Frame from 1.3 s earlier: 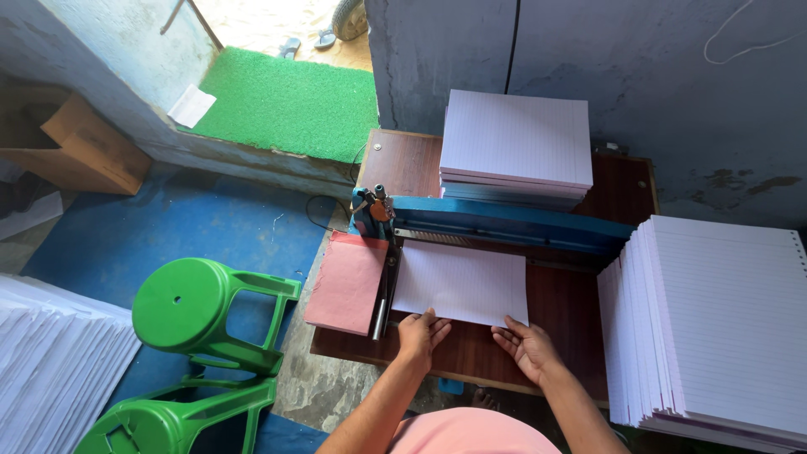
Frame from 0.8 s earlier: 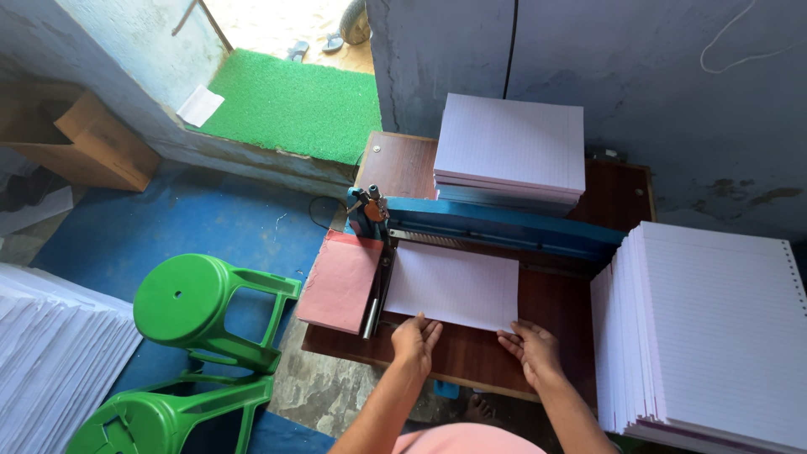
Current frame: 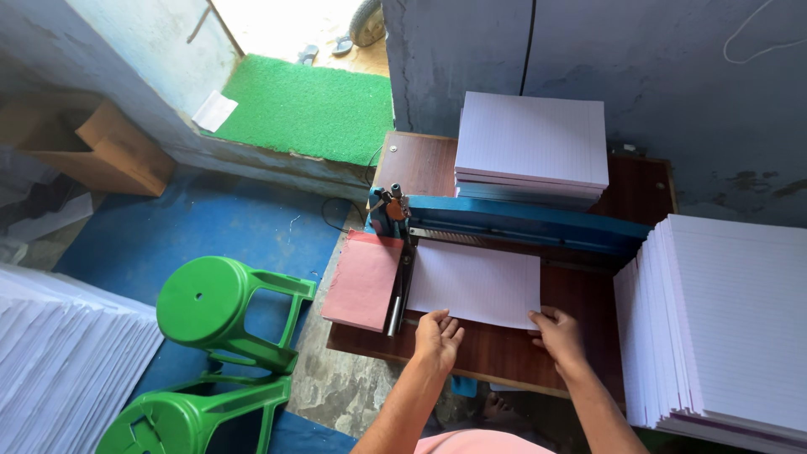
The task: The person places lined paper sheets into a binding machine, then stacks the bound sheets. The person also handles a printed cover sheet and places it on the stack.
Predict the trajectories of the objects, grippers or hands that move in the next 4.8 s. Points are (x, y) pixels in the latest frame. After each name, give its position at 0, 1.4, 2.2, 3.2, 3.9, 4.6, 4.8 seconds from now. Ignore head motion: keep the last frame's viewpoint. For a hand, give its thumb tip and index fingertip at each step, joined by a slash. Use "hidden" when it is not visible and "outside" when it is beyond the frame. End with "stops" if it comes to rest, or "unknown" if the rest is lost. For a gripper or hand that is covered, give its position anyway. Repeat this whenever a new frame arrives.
thin bunch of lined paper sheets: (474, 284) (480, 283) (479, 280) (470, 295) (499, 252) (550, 279) (590, 280)
left hand: (444, 312)/(445, 313) (448, 313)/(451, 313) (441, 307)/(447, 310) (467, 347)/(482, 318) (467, 267)/(473, 256) (484, 228)/(486, 205) (531, 206)/(527, 196)
right hand: (532, 314)/(538, 310) (534, 310)/(542, 309) (541, 319)/(543, 306) (531, 339)/(529, 338) (526, 307)/(536, 291) (617, 332)/(615, 334) (666, 337)/(657, 327)

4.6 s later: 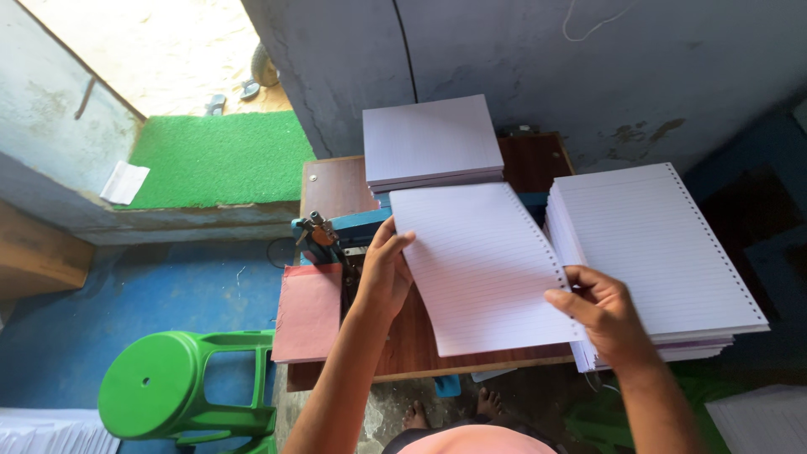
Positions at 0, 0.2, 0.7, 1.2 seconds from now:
thin bunch of lined paper sheets: (483, 266) (518, 257) (647, 239) (640, 259)
left hand: (411, 235)/(411, 212) (449, 204)/(446, 196) (566, 177)/(557, 164) (557, 202)/(546, 191)
right hand: (551, 298)/(551, 301) (591, 290)/(583, 283) (729, 279)/(726, 260) (725, 290)/(729, 271)

